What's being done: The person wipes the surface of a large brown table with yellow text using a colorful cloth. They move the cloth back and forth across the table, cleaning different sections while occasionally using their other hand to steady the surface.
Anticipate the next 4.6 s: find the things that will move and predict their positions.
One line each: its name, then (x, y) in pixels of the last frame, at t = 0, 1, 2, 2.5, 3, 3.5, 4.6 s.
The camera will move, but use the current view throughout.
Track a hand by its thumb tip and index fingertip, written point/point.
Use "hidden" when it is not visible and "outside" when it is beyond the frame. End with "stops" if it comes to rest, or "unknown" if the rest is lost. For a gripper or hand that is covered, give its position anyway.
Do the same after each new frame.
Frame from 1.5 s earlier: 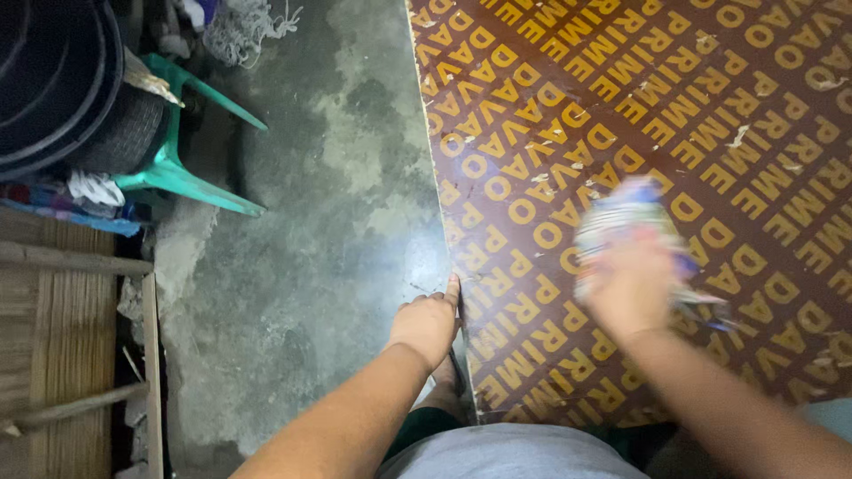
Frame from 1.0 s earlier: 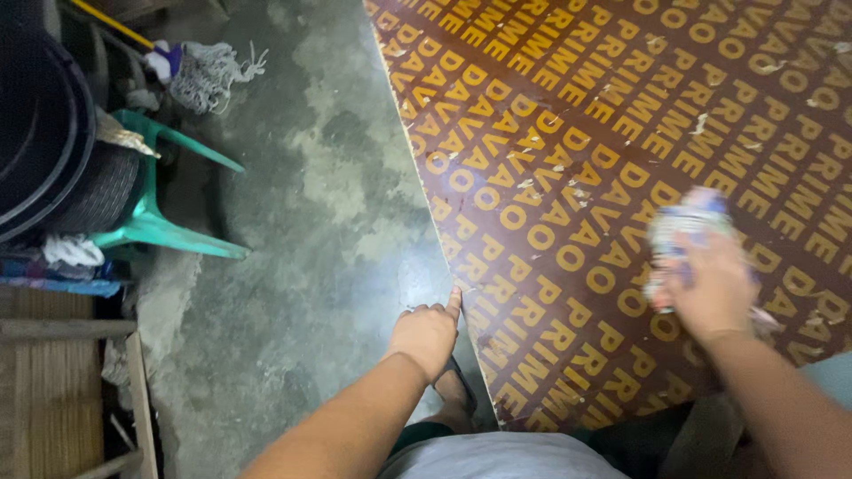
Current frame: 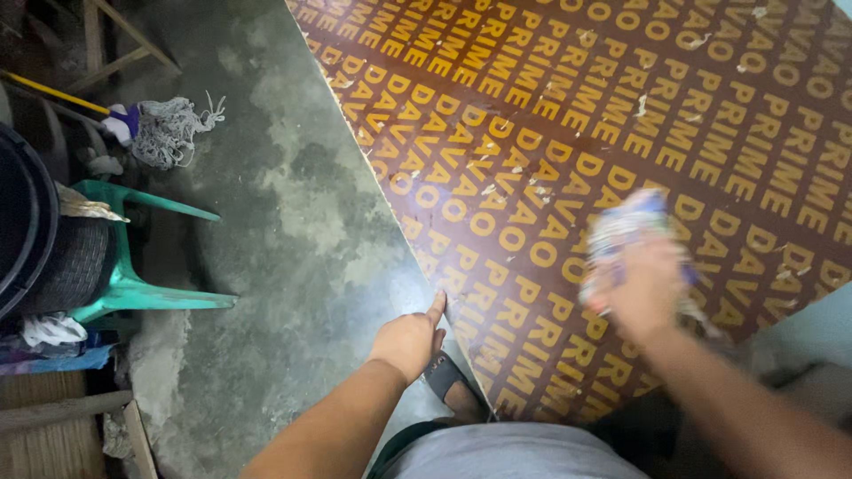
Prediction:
colorful patterned cloth: (636, 249) (517, 315) (585, 274) (542, 301) (448, 198) (608, 240) (650, 213)
left hand: (439, 333)/(438, 295) (439, 338)/(435, 289) (434, 329)/(433, 286) (419, 322)/(421, 286) (303, 283)/(309, 256) (300, 228)/(306, 196) (344, 111)/(362, 77)
right hand: (604, 275)/(618, 239) (517, 357)/(496, 325) (579, 311)/(561, 281) (533, 344)/(522, 304) (433, 240)/(420, 202) (571, 241)/(599, 215) (629, 210)/(665, 204)

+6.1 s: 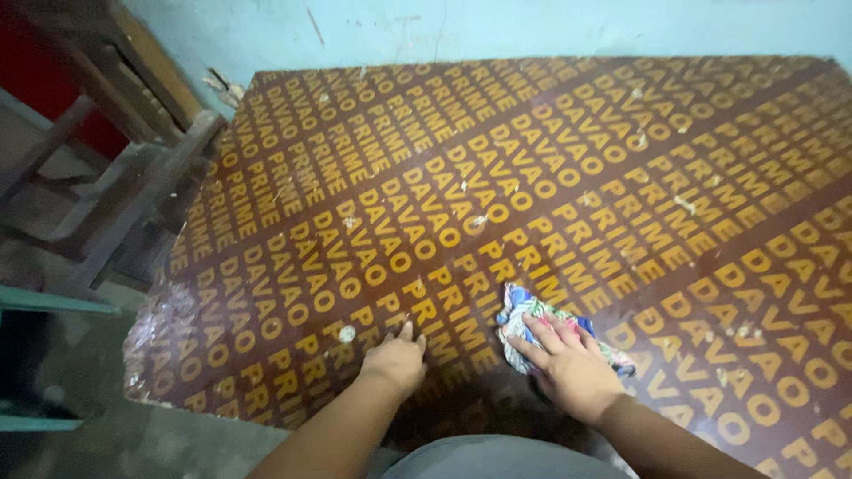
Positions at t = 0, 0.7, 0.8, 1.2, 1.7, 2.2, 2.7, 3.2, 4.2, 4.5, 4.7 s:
colorful patterned cloth: (543, 329) (610, 287) (570, 307) (794, 329) (557, 318) (785, 316) (542, 336) (736, 284) (652, 244) (492, 314) (536, 292)
left hand: (423, 369)/(421, 336) (420, 358)/(413, 323) (420, 359)/(412, 323) (422, 360)/(417, 320) (424, 364)/(420, 322) (423, 364)/(420, 323) (425, 365)/(424, 325) (426, 371)/(421, 330) (419, 380)/(417, 336) (412, 373)/(408, 340) (396, 361)/(394, 344)
right hand: (552, 375)/(524, 330) (610, 333)/(600, 297) (576, 349)/(553, 307) (747, 360)/(776, 323) (580, 372)/(549, 323) (735, 354)/(762, 305) (558, 377)/(514, 342) (715, 337)/(716, 286) (632, 286)/(622, 241) (517, 346)/(481, 321) (549, 342)/(533, 300)

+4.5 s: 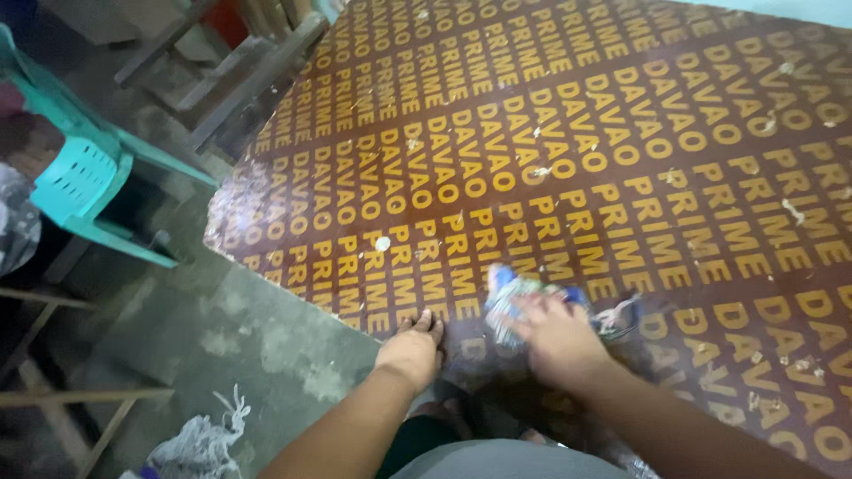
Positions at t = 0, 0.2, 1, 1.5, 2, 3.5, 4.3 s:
colorful patterned cloth: (530, 305) (582, 288) (483, 310) (757, 388) (499, 326) (449, 320) (477, 334)
left hand: (438, 355)/(438, 319) (423, 341)/(423, 322) (377, 329)/(379, 293) (382, 328)/(383, 291) (377, 309)/(375, 293) (381, 317)/(392, 294) (385, 318)/(382, 308)
right hand: (553, 342)/(517, 310) (589, 343)/(577, 296) (490, 348)/(469, 308) (707, 382)/(749, 373) (513, 376)/(487, 325) (458, 362)/(445, 324) (473, 377)/(471, 335)

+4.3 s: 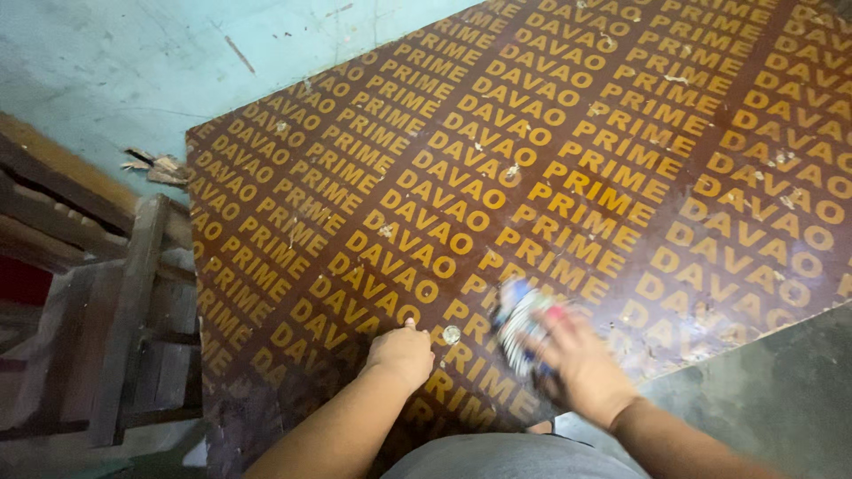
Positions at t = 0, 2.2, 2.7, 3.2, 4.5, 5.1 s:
colorful patterned cloth: (532, 327) hidden (461, 317) (707, 234) (455, 302) (511, 245)
left hand: (429, 356)/(417, 347) (405, 350)/(398, 319) (399, 355)/(395, 323) (407, 357)/(399, 324) (370, 335)/(368, 315) (368, 339)/(365, 316)

